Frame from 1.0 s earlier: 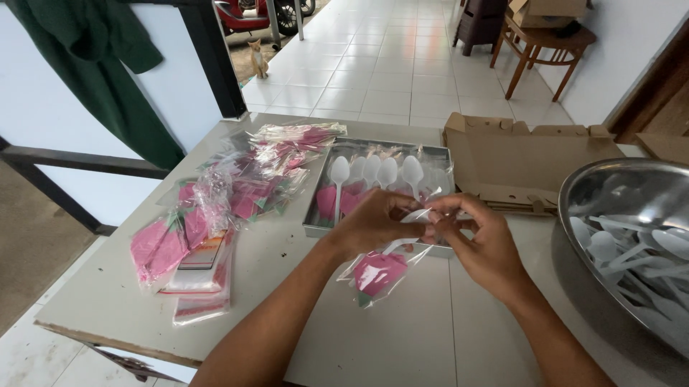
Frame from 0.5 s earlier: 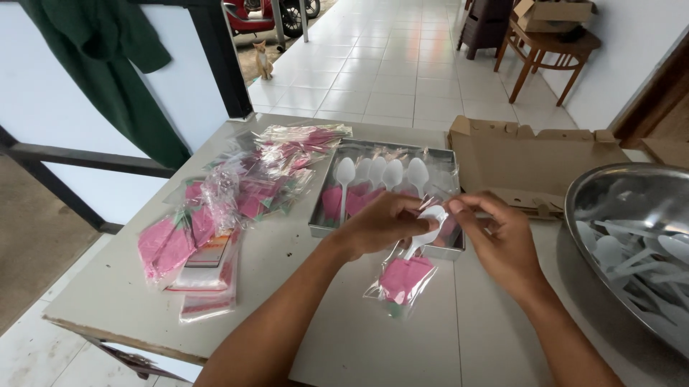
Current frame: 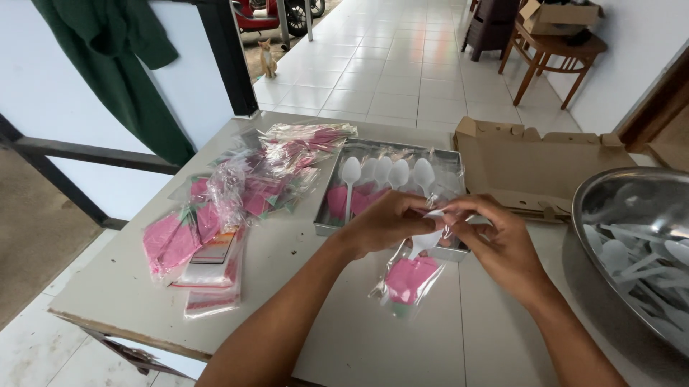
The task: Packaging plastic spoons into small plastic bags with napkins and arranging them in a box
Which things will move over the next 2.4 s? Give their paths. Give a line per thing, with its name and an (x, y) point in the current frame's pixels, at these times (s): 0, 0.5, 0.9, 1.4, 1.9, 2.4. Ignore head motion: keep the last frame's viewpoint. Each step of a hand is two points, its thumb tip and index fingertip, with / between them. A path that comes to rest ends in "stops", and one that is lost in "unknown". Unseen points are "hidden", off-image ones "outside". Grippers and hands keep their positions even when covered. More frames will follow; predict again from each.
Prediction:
clear plastic bag with pink napkin: (413, 270) (429, 264) (421, 264) (420, 257) (432, 256) (434, 206)
white plastic spoon: (423, 240) (439, 236) (434, 236) (439, 237) (437, 235) (428, 186)
left hand: (441, 226)/(445, 219) (438, 229)/(440, 218) (438, 226)/(426, 234) (440, 225)/(436, 233) (433, 226)/(435, 218) (424, 176)/(407, 193)
right hand: (445, 223)/(440, 206) (465, 212)/(458, 203) (457, 215)/(457, 200) (461, 212)/(465, 211) (461, 207)/(469, 182) (441, 224)/(443, 227)

